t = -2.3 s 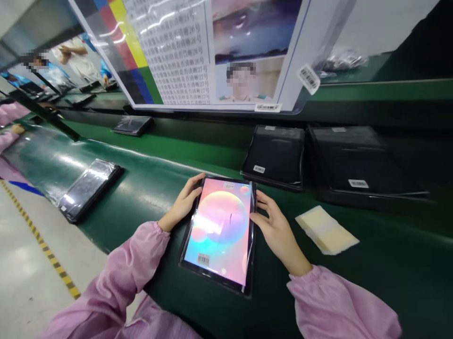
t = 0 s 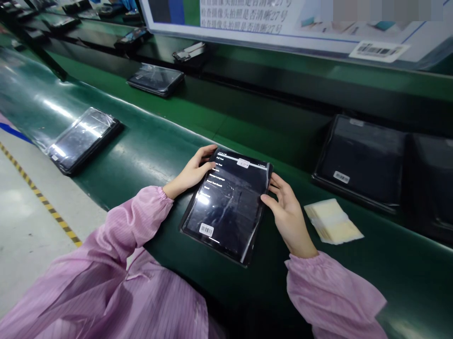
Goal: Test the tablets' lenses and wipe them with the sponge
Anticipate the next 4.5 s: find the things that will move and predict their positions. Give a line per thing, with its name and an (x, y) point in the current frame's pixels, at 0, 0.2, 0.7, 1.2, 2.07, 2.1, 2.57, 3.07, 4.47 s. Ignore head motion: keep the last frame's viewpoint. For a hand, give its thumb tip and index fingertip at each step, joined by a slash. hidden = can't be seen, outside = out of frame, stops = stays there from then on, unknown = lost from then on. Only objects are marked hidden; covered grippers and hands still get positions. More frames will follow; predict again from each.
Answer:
film-covered black tablet with barcode labels: (226, 203) (227, 204) (227, 204) (232, 209) (237, 191) (237, 191) (236, 194) stops
film-covered black tablet with two adjacent stickers: (155, 79) (155, 79) (155, 79) (155, 79) (155, 79) (155, 79) (155, 79) (155, 79) (233, 97)
left hand: (215, 164)/(217, 147) (213, 162)/(217, 147) (211, 161)/(217, 147) (214, 159)/(219, 146) (164, 103)/(157, 100) (164, 104)/(157, 101) (162, 110)/(154, 108) (160, 113)/(149, 108) (183, 102)/(180, 104)
right hand: (261, 191)/(269, 171) (266, 189)/(270, 172) (266, 186)/(270, 175) (270, 182)/(272, 175) (278, 186)/(274, 176) (279, 186)/(274, 176) (276, 193)/(273, 179) stops

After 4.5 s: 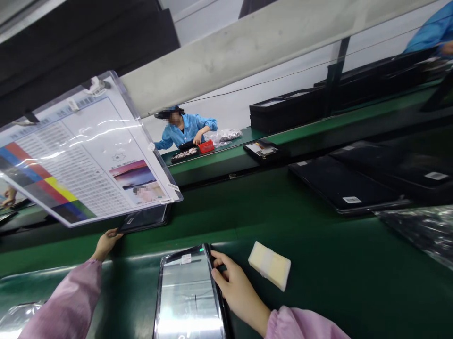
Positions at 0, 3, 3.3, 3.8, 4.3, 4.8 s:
film-covered black tablet with barcode labels: (188, 301) (171, 311) (171, 311) (183, 312) (183, 315) (176, 317)
film-covered black tablet with two adjacent stickers: (144, 218) outside outside outside outside outside
left hand: (121, 229)/(119, 231) outside/(64, 316) outside/(63, 321) stops
right hand: (215, 270)/(209, 253) outside/(204, 266) (195, 317)/(209, 277) (187, 264)/(201, 244) (190, 266)/(206, 244) (181, 287)/(199, 248)

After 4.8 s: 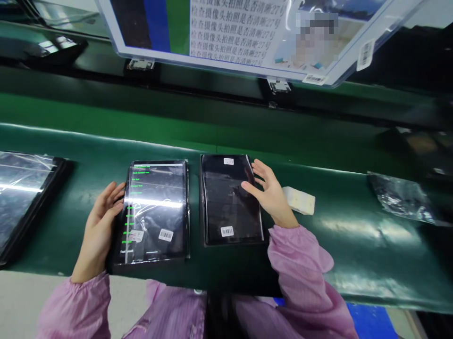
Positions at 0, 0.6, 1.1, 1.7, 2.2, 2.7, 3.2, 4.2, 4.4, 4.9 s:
film-covered black tablet with barcode labels: (230, 199) (229, 198) (229, 199) (229, 199) (227, 202) (225, 201) (224, 198) (237, 204) (241, 206) (245, 204)
film-covered black tablet with two adjacent stickers: (154, 213) (155, 212) (154, 214) (157, 214) (182, 211) stops
left hand: (124, 201)/(115, 183) (124, 201)/(114, 184) (125, 201)/(115, 183) (124, 201)/(114, 184) (148, 194)/(141, 174) (206, 189)/(195, 166) (206, 192)/(195, 165) (234, 167)/(231, 154) (242, 178)/(232, 180) (241, 168)/(241, 158)
right hand: (240, 182)/(252, 160) (240, 174)/(252, 157) (242, 170)/(251, 162) (243, 170)/(252, 158) (247, 174)/(251, 157) (253, 174)/(249, 161) (231, 182)/(241, 159) (272, 162)/(258, 159) (278, 163)/(261, 160) (287, 166)/(262, 162)

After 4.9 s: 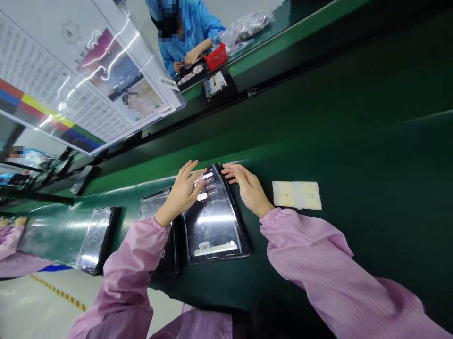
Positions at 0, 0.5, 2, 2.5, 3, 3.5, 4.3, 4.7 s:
film-covered black tablet with barcode labels: (212, 214) (208, 211) (206, 213) (206, 213) (202, 211) (186, 147) (139, 168) (139, 168)
film-covered black tablet with two adjacent stickers: (159, 228) (159, 228) (159, 228) (159, 228) (159, 228) (159, 228) (168, 235) (186, 226)
left hand: (202, 180)/(206, 170) (219, 254)/(227, 243) (192, 220)/(195, 203) (212, 225)/(214, 206) (222, 264)/(233, 238) (194, 166)/(193, 150) (153, 224)/(158, 214) (163, 191)/(165, 180)
right hand: (235, 165)/(223, 168) (225, 171)/(221, 167) (229, 167)/(226, 165) (230, 167)/(229, 162) (233, 166)/(231, 161) (234, 164)/(232, 160) (189, 224)/(196, 186) (195, 191)/(207, 174)

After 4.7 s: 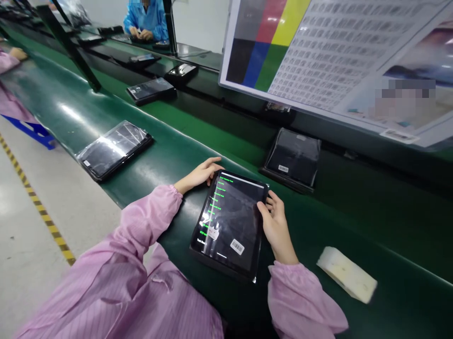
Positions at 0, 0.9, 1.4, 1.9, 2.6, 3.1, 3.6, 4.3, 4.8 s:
left hand: (217, 169)/(221, 159) (220, 177)/(222, 163) (217, 183)/(222, 164) (223, 177)/(222, 165) (226, 178)/(221, 164) (218, 185)/(221, 166) (221, 177)/(220, 164) (221, 186)/(222, 164) (221, 181)/(222, 164)
right hand: (257, 200)/(268, 190) (257, 203)/(268, 192) (258, 203)/(267, 192) (261, 203)/(266, 193) (264, 205)/(265, 195) (266, 207)/(264, 198) (265, 207)/(264, 199) (264, 205)/(265, 194) (261, 205)/(265, 194)

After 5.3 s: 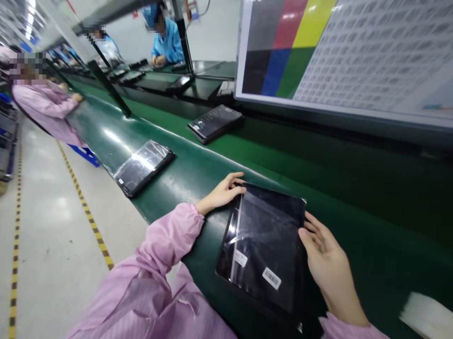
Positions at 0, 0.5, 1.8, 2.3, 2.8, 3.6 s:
film-covered black tablet with two adjacent stickers: (263, 250) (268, 242) (242, 300) (242, 300) (242, 300) hidden
film-covered black tablet with foam pad: (215, 122) (215, 122) (232, 125) (313, 246) (307, 255) (287, 237)
left hand: (243, 188)/(243, 174) (219, 143)/(207, 137) (223, 140)/(225, 141) (228, 223)/(234, 205) (215, 236)/(228, 210) (206, 235)/(223, 209)
right hand: (298, 226)/(303, 213) (304, 227)/(305, 221) (392, 267)/(362, 239) (421, 315)/outside (402, 337)/(452, 328) (388, 324)/outside

